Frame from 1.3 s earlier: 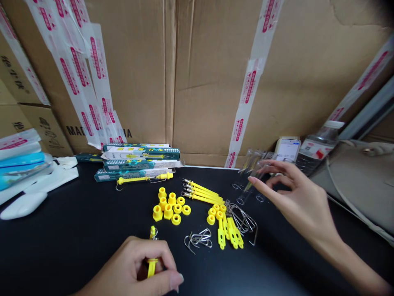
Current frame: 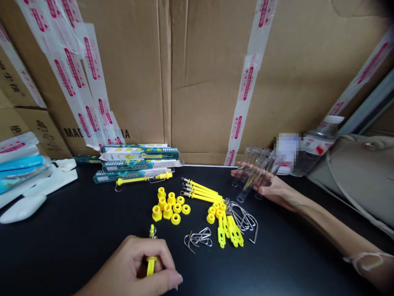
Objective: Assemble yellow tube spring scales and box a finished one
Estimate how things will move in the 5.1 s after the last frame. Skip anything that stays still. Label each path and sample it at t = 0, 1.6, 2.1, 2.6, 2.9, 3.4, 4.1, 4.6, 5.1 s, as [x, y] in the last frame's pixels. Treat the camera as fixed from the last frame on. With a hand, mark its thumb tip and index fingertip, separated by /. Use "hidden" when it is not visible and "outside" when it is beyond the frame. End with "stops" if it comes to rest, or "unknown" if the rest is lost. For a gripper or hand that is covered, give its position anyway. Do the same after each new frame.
bunch of clear plastic tubes: [259, 169] [211, 172] [234, 163] [245, 169] [228, 190] [237, 164] [246, 173] stops
right hand: [255, 187]/[239, 166] [212, 174]/[213, 169] [227, 159]/[227, 156] [231, 169]/[230, 166] [229, 193]/[216, 183] [224, 177]/[224, 168] [230, 176]/[234, 167] [228, 178]/[229, 172] [229, 181]/[230, 171]

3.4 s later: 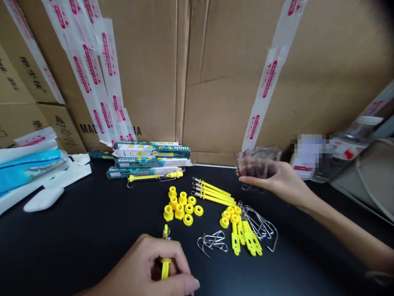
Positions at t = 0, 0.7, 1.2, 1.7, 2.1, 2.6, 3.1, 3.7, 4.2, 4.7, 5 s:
bunch of clear plastic tubes: [257, 166] [266, 176] [263, 174] [264, 174] [265, 174] stops
yellow rod with metal spring: [166, 266] [166, 266] [166, 266] [165, 266] [166, 266] [164, 267] [175, 261] [179, 239] [182, 230] [176, 226] [183, 226]
metal hook: hidden hidden hidden hidden hidden hidden hidden hidden [225, 244] [211, 239] [215, 243]
yellow ring cap: hidden hidden hidden hidden hidden hidden outside [210, 253] [213, 240] [198, 236] [204, 241]
flat yellow hanger tab: [166, 231] [166, 232] [166, 232] [166, 232] [166, 232] [164, 228] [149, 217] [142, 218] [138, 201] [136, 207] [158, 212]
left hand: [199, 282]/outside [198, 281]/outside [197, 281]/outside [198, 284]/[184, 295] [197, 282]/[185, 293] [194, 278]/[185, 286] [183, 233]/[181, 244] [185, 237]/[179, 237] [177, 225]/[172, 222] [174, 217]/[157, 190] [172, 213]/[169, 216]
right hand: [240, 179]/[239, 170] [246, 178]/[250, 169] [243, 180]/[244, 173] [245, 183]/[245, 172] [246, 183]/[247, 166] [263, 186]/[256, 170] [355, 189]/[371, 184] [210, 262]/[212, 265] [220, 243]/[216, 247] [220, 241]/[210, 238] [226, 243]/[218, 247]

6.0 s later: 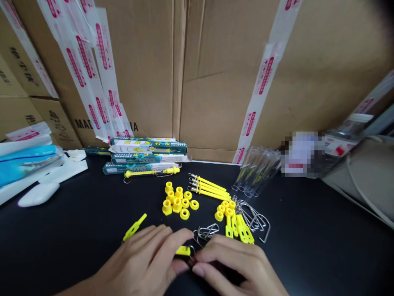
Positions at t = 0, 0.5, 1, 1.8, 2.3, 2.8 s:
yellow rod with metal spring: [180, 250] [185, 251] [192, 263] [196, 272] [193, 289] [188, 263]
metal hook: [193, 253] [190, 254] [195, 285] [198, 273] [207, 262] [213, 234]
flat yellow hanger tab: [135, 227] [135, 223] [133, 232] [132, 239] [126, 244] [139, 221]
left hand: [187, 268]/[190, 238] [213, 287]/[178, 258] [212, 294]/[182, 277] [209, 292]/[185, 282] [192, 283]/[175, 286] [178, 260]/[186, 256]
right hand: [193, 268]/[190, 273] [186, 261]/[186, 249] [185, 254]/[197, 263] [196, 240]/[205, 262] [205, 228]/[212, 256] [206, 214]/[216, 231]

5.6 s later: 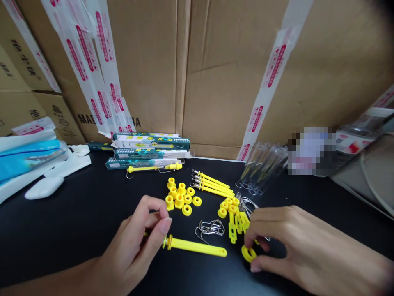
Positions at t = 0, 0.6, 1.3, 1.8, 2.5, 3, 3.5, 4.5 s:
yellow rod with metal spring: [190, 246] [192, 253] [191, 254] [189, 255] [192, 250] [217, 240] [214, 232] [206, 270]
yellow ring cap: [249, 252] [273, 257] [225, 212] [199, 211] [195, 208] stops
flat yellow hanger tab: hidden hidden hidden hidden [158, 238] [174, 233] [181, 229] [194, 225]
left hand: [163, 217]/[165, 226] [169, 224]/[170, 235] [171, 223]/[171, 238] [172, 224]/[174, 238] [177, 238]/[178, 241] [186, 241]/[188, 227] [181, 231]/[181, 254] [184, 241]/[186, 253]
right hand: [248, 257]/[255, 253] [279, 264]/[274, 248] [230, 215]/[223, 209] [207, 212]/[197, 205] [205, 256]/[201, 253] [214, 241]/[212, 235] [221, 240]/[213, 246] [193, 271]/[198, 221]

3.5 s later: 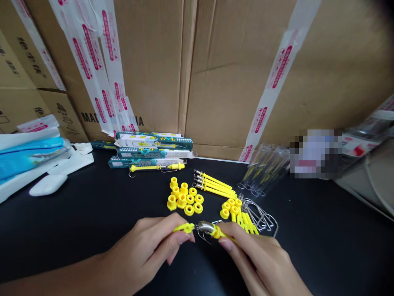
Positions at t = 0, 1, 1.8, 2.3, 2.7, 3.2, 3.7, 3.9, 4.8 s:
yellow rod with metal spring: [217, 233] [209, 270] [190, 272] [171, 268] [188, 245] [186, 248] [185, 251] [185, 252] hidden
flat yellow hanger tab: [184, 229] [197, 225] [201, 234] [205, 236] [203, 251] [204, 252] [202, 256] [208, 248] [215, 256]
left hand: [184, 231]/[184, 254] [187, 241]/[189, 252] [202, 244]/[193, 257] [196, 228]/[192, 253] [199, 226]/[185, 264] [199, 232]/[181, 270] [200, 237]/[168, 263] [196, 232]/[167, 264] [213, 264]/[204, 293]
right hand: [224, 240]/[216, 246] [196, 271]/[202, 221] [199, 241]/[196, 251] [198, 252]/[197, 245] [192, 273]/[205, 261] [205, 257]/[197, 258] [200, 258]/[198, 265] [205, 248]/[205, 260] [209, 250]/[211, 284]

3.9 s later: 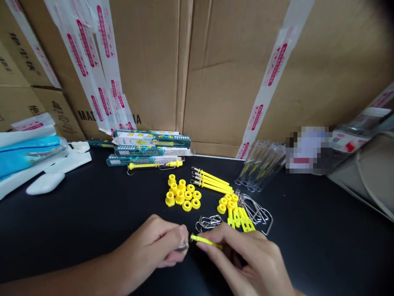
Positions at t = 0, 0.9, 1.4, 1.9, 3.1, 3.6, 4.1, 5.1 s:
yellow rod with metal spring: [183, 245] hidden hidden hidden [164, 235] [206, 207] [228, 177] [209, 176]
flat yellow hanger tab: [205, 241] [212, 247] [210, 246] [221, 247] [236, 220] [230, 224] stops
left hand: [194, 226]/[166, 257] [209, 255]/[201, 283] [203, 242]/[185, 275] [184, 212]/[167, 242] [179, 198]/[177, 215] [186, 212]/[180, 201] [167, 189]/[164, 190] [184, 220]/[181, 170]
right hand: [202, 241]/[203, 253] [206, 241]/[208, 274] [203, 244]/[202, 270] [216, 239]/[215, 273] [225, 216]/[226, 220] [224, 213]/[219, 217] [243, 176]/[239, 183] [204, 186]/[202, 167]

